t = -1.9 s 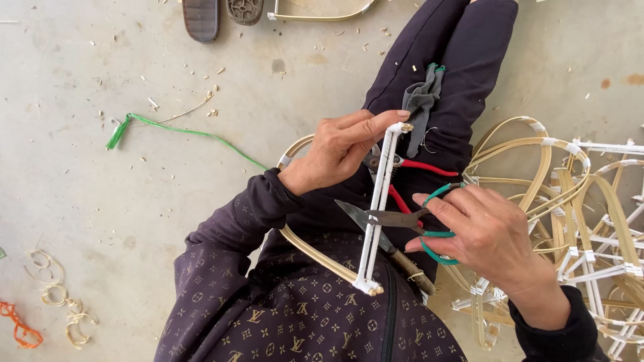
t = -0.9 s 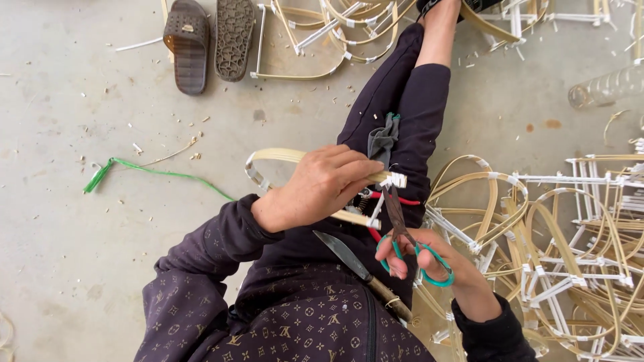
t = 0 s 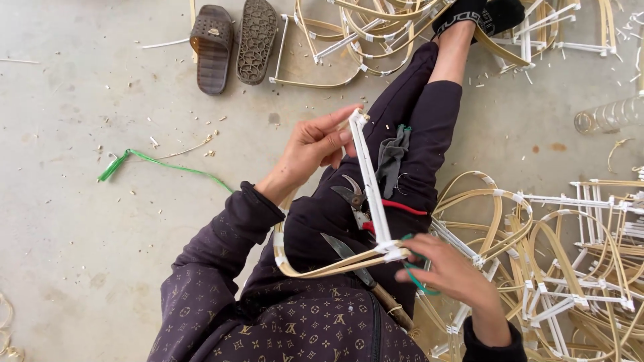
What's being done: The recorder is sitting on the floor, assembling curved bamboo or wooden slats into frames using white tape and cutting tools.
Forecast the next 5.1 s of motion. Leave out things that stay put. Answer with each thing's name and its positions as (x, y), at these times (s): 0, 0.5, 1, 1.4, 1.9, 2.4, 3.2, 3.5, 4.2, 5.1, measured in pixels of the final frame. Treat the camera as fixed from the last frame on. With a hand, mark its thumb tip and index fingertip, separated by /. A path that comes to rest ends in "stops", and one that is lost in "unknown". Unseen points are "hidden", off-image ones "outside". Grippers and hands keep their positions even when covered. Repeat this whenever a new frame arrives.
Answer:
curved bamboo frame with white taped crossbar: (337, 206) (342, 247) (341, 267) (344, 258) (417, 174) (458, 197) (436, 169) (430, 179) (303, 156) (387, 159)
green-handled scissors: (415, 266) (378, 242) stops
left hand: (348, 135)/(358, 108) (386, 195)/(399, 180) (387, 215)/(404, 201) (380, 191)/(393, 175) (373, 212)/(381, 147) (371, 243)/(392, 222) (334, 155)/(345, 125) (339, 159)/(348, 121) (357, 159)/(361, 131) (384, 188)/(395, 164)
right hand: (400, 285)/(401, 262) (382, 216)/(412, 179) (387, 207)/(406, 197) (390, 191)/(411, 179) (419, 182)/(414, 171) (446, 180)/(447, 164) (454, 233)/(472, 207) (449, 247)/(474, 220) (425, 262)/(437, 226) (402, 191)/(417, 164)

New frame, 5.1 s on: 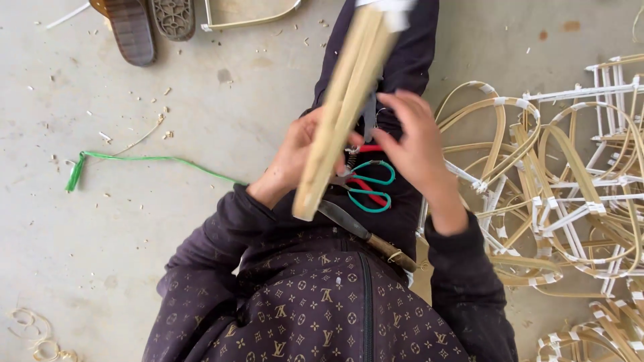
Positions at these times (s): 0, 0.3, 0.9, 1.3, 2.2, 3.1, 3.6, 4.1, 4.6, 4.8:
curved bamboo frame with white taped crossbar: (347, 101) (332, 133) (435, 173) (424, 156) (405, 160) (417, 123) outside outside hidden hidden
curved bamboo frame with white crossbar and protruding ends: (488, 141) (488, 141) (488, 141) (488, 141) (488, 141) (488, 141) (488, 141) (488, 141) (314, 137) (376, 76)
grey glove with green cuff: (370, 113) (361, 109) (315, 157) (323, 142) (347, 157) (362, 134) (346, 158) (321, 172) stops
left hand: (350, 136)/(360, 103) (316, 165)/(321, 134) (338, 173)/(345, 145) (338, 170)/(341, 143) (341, 181)/(352, 163) (327, 200)/(334, 176) (239, 59)/(233, 18) (322, 77)/(327, 44) (335, 93)/(361, 58) (297, 29)/outside
right hand: (376, 132)/(385, 97) (372, 114)/(374, 100) (341, 153)/(346, 143) (350, 132)/(355, 118) (361, 142)/(362, 143) (360, 123)/(368, 126) (355, 162)/(363, 127) (465, 171)/(513, 154) (472, 181)/(493, 128) (436, 185)/(443, 140)

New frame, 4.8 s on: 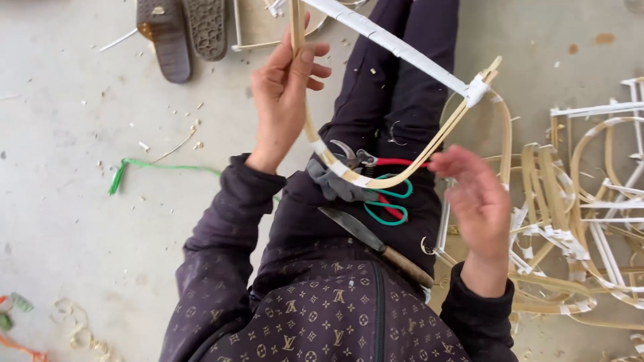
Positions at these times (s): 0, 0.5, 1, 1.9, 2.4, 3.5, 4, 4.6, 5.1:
curved bamboo frame with white crossbar and protruding ends: (387, 90) (433, 107) (338, 123) (408, 136) (424, 149) (397, 134) (422, 118) (441, 137) (431, 154)
grey glove with green cuff: (337, 181) (337, 181) (342, 172) (350, 155) (363, 144) (349, 149) (384, 106) (361, 149) (420, 118)
left hand: (312, 51)/(307, 14) (337, 123)/(327, 81) (309, 138)/(315, 126) (329, 163)/(344, 147) (338, 165)/(352, 152) (336, 164)/(345, 170) (353, 193)/(364, 186) (354, 191)/(366, 172) (359, 199)/(371, 193)
right hand: (449, 192)/(455, 148) (410, 185)/(425, 159) (336, 189)/(334, 171) (370, 156)/(388, 129) (369, 135)/(378, 123) (345, 158)/(350, 150) (392, 106)/(400, 111) (362, 149)/(367, 145) (421, 107)/(414, 110)

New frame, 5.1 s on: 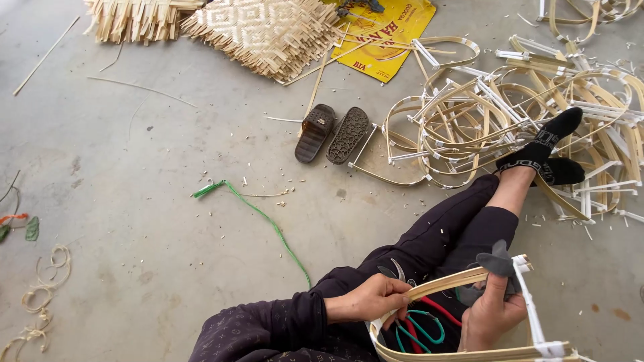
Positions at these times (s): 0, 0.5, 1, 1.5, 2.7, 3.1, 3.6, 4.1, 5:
curved bamboo frame with white crossbar and protruding ends: (463, 314) (464, 312) (460, 323) (437, 233) (444, 242) (391, 270) (355, 290) (366, 296) (370, 321)
grey glove with green cuff: (493, 271) (419, 277) (492, 275) (473, 295) (474, 222) (435, 236) (454, 274) (426, 271) (426, 271)
left hand: (408, 302)/(418, 305) (408, 289)/(407, 299) (403, 307)/(412, 309) (371, 198)/(388, 204) (391, 266)/(405, 277) (402, 247)/(420, 222) (388, 247)/(403, 235) (399, 258)/(414, 253) (409, 274)/(420, 282)
right hand: (498, 265)/(489, 264) (423, 279)/(426, 279) (502, 275)/(501, 275) (468, 295)/(474, 278) (474, 226)/(484, 228) (434, 240)/(440, 234) (452, 269)/(461, 254) (413, 270)/(438, 239) (414, 267)/(431, 254)

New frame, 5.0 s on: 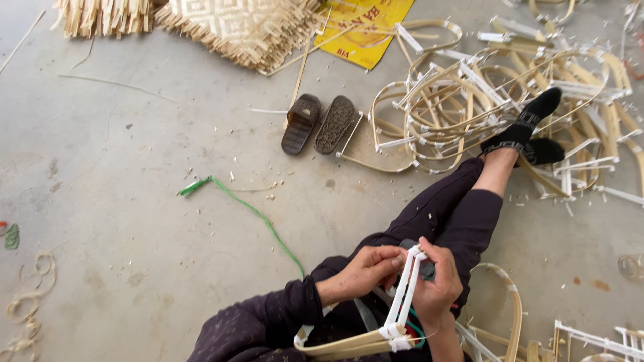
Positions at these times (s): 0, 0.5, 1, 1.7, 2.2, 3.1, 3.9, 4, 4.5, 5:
curved bamboo frame with white crossbar and protruding ends: (367, 312) (366, 314) (321, 278) (324, 291) (324, 288) (323, 289) (322, 287) (322, 287) (321, 285) (318, 278)
green-handled scissors: (414, 325) (414, 325) (414, 325) (414, 325) (414, 325) (414, 325) (414, 325) (414, 325) (392, 305) (361, 318)
grey glove with green cuff: (421, 256) (421, 256) (421, 256) (417, 255) (438, 226) stops
left hand: (403, 264)/(414, 270) (401, 265)/(415, 268) (354, 224)/(368, 214) (361, 236)/(374, 229) (360, 236)/(373, 229) (358, 234)/(369, 224) (357, 233)/(369, 225) (358, 233)/(370, 225) (358, 232)/(369, 224) (352, 221)/(363, 213)
right hand: (408, 256)/(424, 242) (409, 261)/(426, 247) (386, 317)/(408, 270) (427, 267)/(424, 256) (416, 267)/(424, 247) (383, 300)/(406, 266) (393, 296)/(398, 280) (393, 295)/(396, 285) (392, 299)/(392, 289) (353, 311)/(350, 301)

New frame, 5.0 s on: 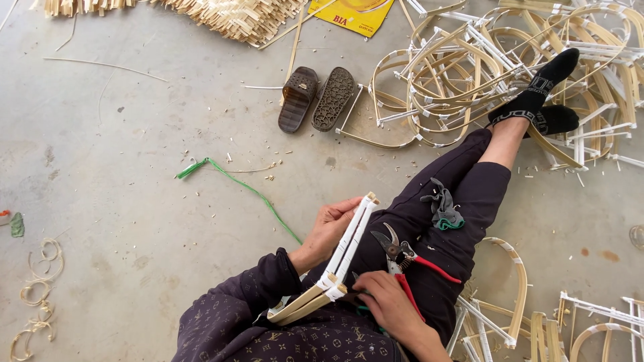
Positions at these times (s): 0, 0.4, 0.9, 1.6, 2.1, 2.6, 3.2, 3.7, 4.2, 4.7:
curved bamboo frame with white crossbar and protruding ends: (325, 266) (324, 267) (331, 286) (330, 307) (336, 318) (337, 296) (377, 296) (399, 299) (377, 226) (400, 269)
red-handled pruning shears: (404, 261) (405, 261) (417, 257) (436, 275) (440, 277) (460, 263) (416, 295) stops
left hand: (358, 207)/(368, 199) (357, 212)/(369, 202) (373, 227)/(388, 212) (390, 267)/(407, 261) (395, 272)/(412, 268) (386, 246)/(401, 245) (408, 252)/(423, 244) (397, 275)/(406, 270) (339, 180)/(346, 161) (392, 245)/(417, 237)
right hand: (361, 298)/(358, 288) (404, 288)/(418, 252) (413, 287)/(428, 248) (416, 304)/(429, 264) (412, 291)/(425, 269) (426, 275)/(445, 260) (409, 249)/(438, 231) (411, 265)/(426, 256) (444, 279)/(432, 248) (426, 248)/(422, 234)

